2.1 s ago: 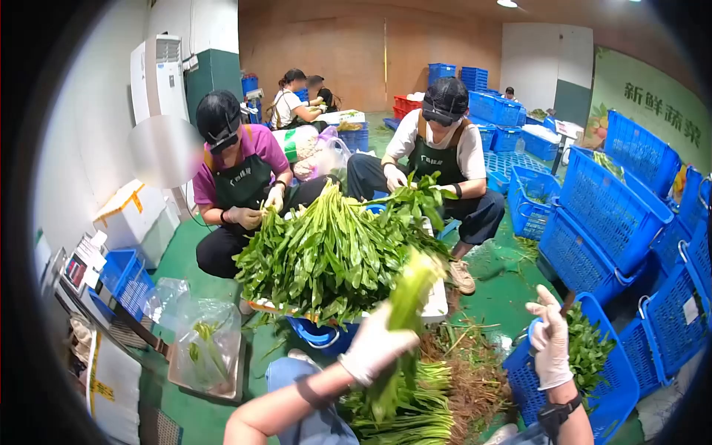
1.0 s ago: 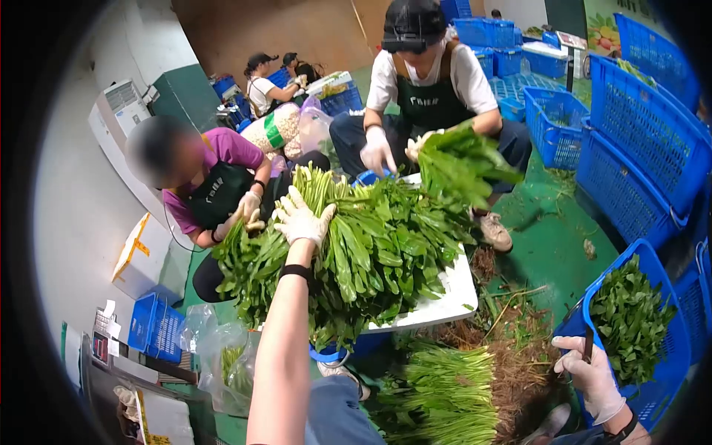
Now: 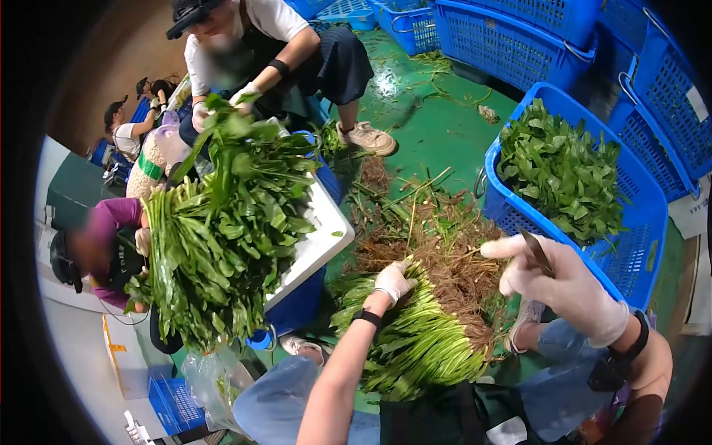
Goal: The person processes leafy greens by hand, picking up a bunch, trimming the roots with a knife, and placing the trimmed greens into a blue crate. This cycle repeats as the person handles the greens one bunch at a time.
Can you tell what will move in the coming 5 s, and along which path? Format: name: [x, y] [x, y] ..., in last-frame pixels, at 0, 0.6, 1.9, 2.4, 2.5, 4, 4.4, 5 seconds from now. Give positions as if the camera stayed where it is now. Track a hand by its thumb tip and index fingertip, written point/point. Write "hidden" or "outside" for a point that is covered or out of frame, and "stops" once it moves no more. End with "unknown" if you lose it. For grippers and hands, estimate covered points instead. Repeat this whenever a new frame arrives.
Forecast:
small knife: [538, 256] [525, 248] hidden hidden hidden hidden hidden hidden
bunch of long leafy greens: [376, 295] [383, 304] [398, 410] [408, 398] [411, 396] [418, 396] [425, 403] [424, 402]
left hand: [416, 282]/[409, 262] [423, 306]/[415, 284] [425, 358]/[451, 339] [450, 330]/[455, 330] [452, 330]/[458, 328] [459, 346]/[470, 332] [472, 365]/[484, 356] [470, 374]/[481, 352]
right hand: [516, 284]/[494, 253] [513, 277]/[491, 249] [464, 331]/[460, 299] [468, 325]/[466, 318] [469, 325]/[472, 325] [509, 320]/[486, 295] [488, 342]/[470, 316] [466, 344]/[456, 326]

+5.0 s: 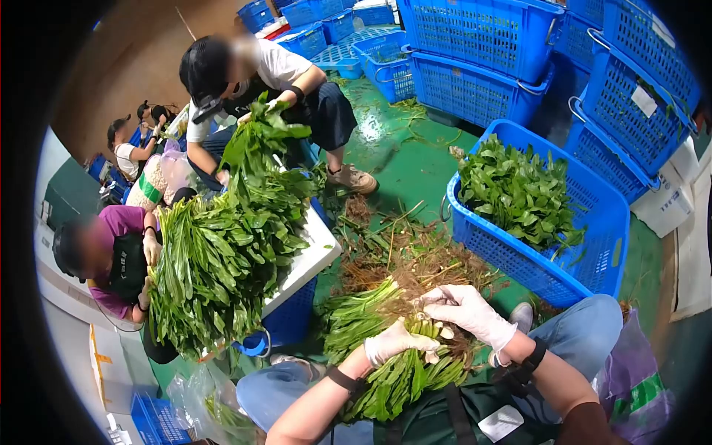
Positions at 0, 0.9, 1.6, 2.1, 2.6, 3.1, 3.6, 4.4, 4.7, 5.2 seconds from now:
small knife: hidden hidden hidden hidden hidden hidden hidden [455, 270] [467, 269] [496, 266]
bunch of long leafy greens: [400, 369] [405, 366] [404, 367] [403, 366] [394, 370] [405, 369] [396, 367] [399, 360] [400, 363] [243, 331]
left hand: [438, 342]/[446, 327] [431, 322]/[434, 316] [426, 326]/[430, 309] [426, 318]/[428, 309] [421, 320]/[424, 305] [435, 319]/[427, 314] [429, 325]/[427, 322] [425, 314]/[427, 298] [432, 320]/[435, 312] [201, 298]/[189, 270]
right hand: [428, 311]/[422, 303] [438, 303]/[436, 283] [433, 305]/[439, 302] [444, 299]/[434, 285] [470, 284]/[466, 260] [425, 314]/[415, 289] [446, 303]/[433, 286] [460, 269]/[475, 233] [427, 284]/[430, 279] [469, 280]/[464, 284]

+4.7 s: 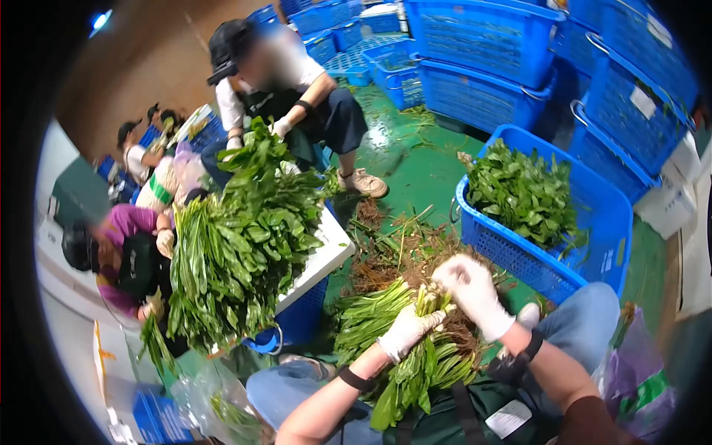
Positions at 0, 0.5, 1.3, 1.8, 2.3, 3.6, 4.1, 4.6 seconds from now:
small knife: [477, 261] [504, 255] [485, 248] [503, 254] [511, 248] [465, 284] hidden hidden
bunch of long leafy greens: [412, 358] [259, 324] [220, 260] [199, 269] [199, 269] hidden hidden hidden
bunch of long leafy greens: hidden hidden hidden hidden [375, 309] [411, 359] [396, 353] [398, 353]
left hand: [444, 312]/[446, 305] [223, 285]/[212, 258] [222, 219]/[190, 203] [329, 252]/[343, 237] [397, 305]/[390, 284] [435, 325]/[441, 310] [417, 299]/[432, 300] [427, 301]/[436, 306]
right hand: [439, 276]/[442, 271] [480, 269]/[475, 272] [471, 256]/[466, 262] [484, 268]/[476, 272] [496, 260]/[489, 265] [444, 291]/[445, 280] [447, 303]/[443, 292] [453, 298]/[450, 291]

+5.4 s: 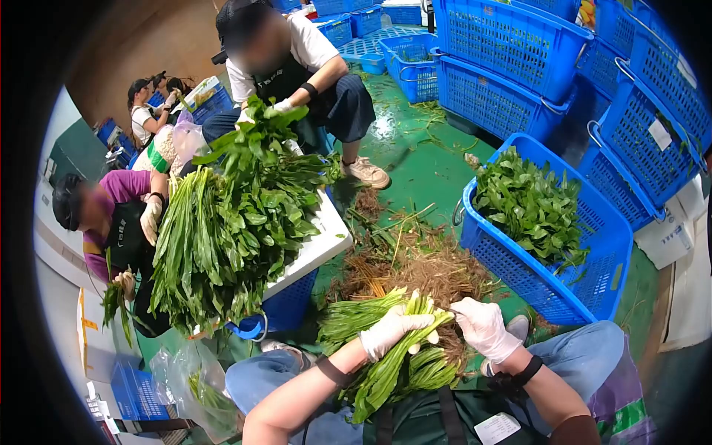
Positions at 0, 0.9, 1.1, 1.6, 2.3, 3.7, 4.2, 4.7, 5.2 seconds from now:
small knife: hidden hidden hidden hidden hidden [471, 292] [462, 290] [479, 306] [490, 294]
bunch of long leafy greens: [392, 358] [401, 360] [395, 359] [397, 363] [372, 346] [157, 232] [208, 234] stops
left hand: [432, 317]/[439, 317] [441, 331]/[448, 327] [432, 330]/[442, 324] [443, 329]/[441, 328] [436, 332]/[425, 315] [153, 163]/[142, 158] [215, 191]/[174, 175] [213, 167]/[185, 134] [393, 291]/[391, 279]
right hand: [456, 315]/[452, 311] [460, 324]/[453, 314] [468, 307]/[466, 310] [455, 320]/[457, 310] [457, 314]/[445, 296] [471, 275]/[458, 283] [463, 277]/[449, 285] [483, 292]/[461, 297] [496, 287]/[476, 295]

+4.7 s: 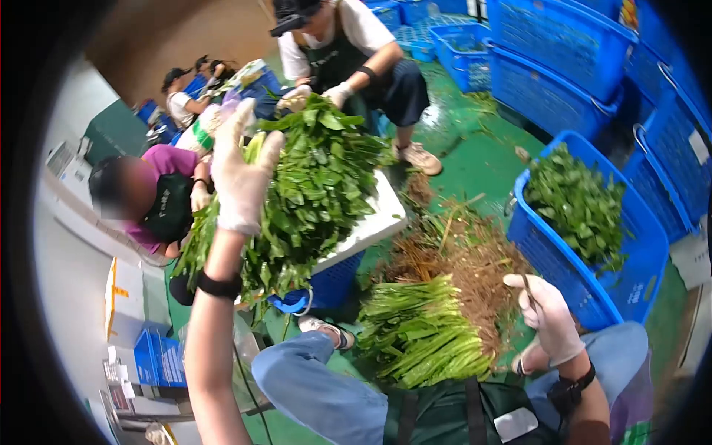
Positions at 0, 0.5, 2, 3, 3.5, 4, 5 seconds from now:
small knife: [528, 294] [538, 284] [504, 281] [494, 270] [507, 258] hidden hidden
bunch of long leafy greens: hidden [408, 294] [444, 346] [447, 327] [446, 329] [443, 339] [441, 336]
left hand: [281, 137]/[252, 104] [439, 277]/[437, 265] [478, 323]/[470, 302] [470, 292]/[469, 289] [468, 284]/[470, 281] [461, 286]/[471, 286] [473, 295]/[476, 291]
right hand: [534, 280]/[512, 283] [544, 278]/[524, 284] [483, 290]/[485, 288] [472, 280]/[472, 278] [497, 274]/[497, 267] [489, 289]/[488, 282] [500, 301]/[499, 296]

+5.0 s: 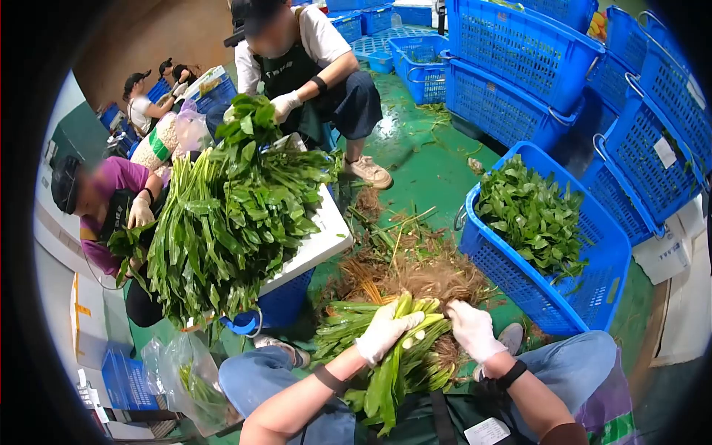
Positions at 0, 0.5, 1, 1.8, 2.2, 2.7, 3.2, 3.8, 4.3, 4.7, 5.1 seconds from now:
small knife: hidden hidden hidden [421, 311] [468, 293] [462, 287] [456, 281] [463, 282] [471, 284] [477, 286] [550, 239]
bunch of long leafy greens: [392, 358] [394, 363] [390, 364] [372, 353] [360, 346] [375, 365] [401, 355] [398, 353] [382, 354] [366, 353] [309, 319]
left hand: [422, 316]/[425, 311] [437, 334]/[442, 332] [426, 314]/[432, 318] [426, 328]/[423, 319] [421, 329]/[411, 315] [443, 373]/[449, 349] [423, 340]/[425, 304] [408, 301]/[412, 301] [402, 317]/[409, 300] [432, 339]/[406, 279] [324, 355]/[310, 321]
right hand: [452, 318]/[451, 313] [443, 307]/[448, 299] [451, 315]/[448, 307] [436, 319]/[439, 307] [459, 305]/[457, 299] [437, 319]/[443, 323] [445, 300]/[446, 302] [439, 298]/[431, 305] [463, 292]/[454, 299] [431, 301]/[441, 290] [528, 266]/[483, 228]

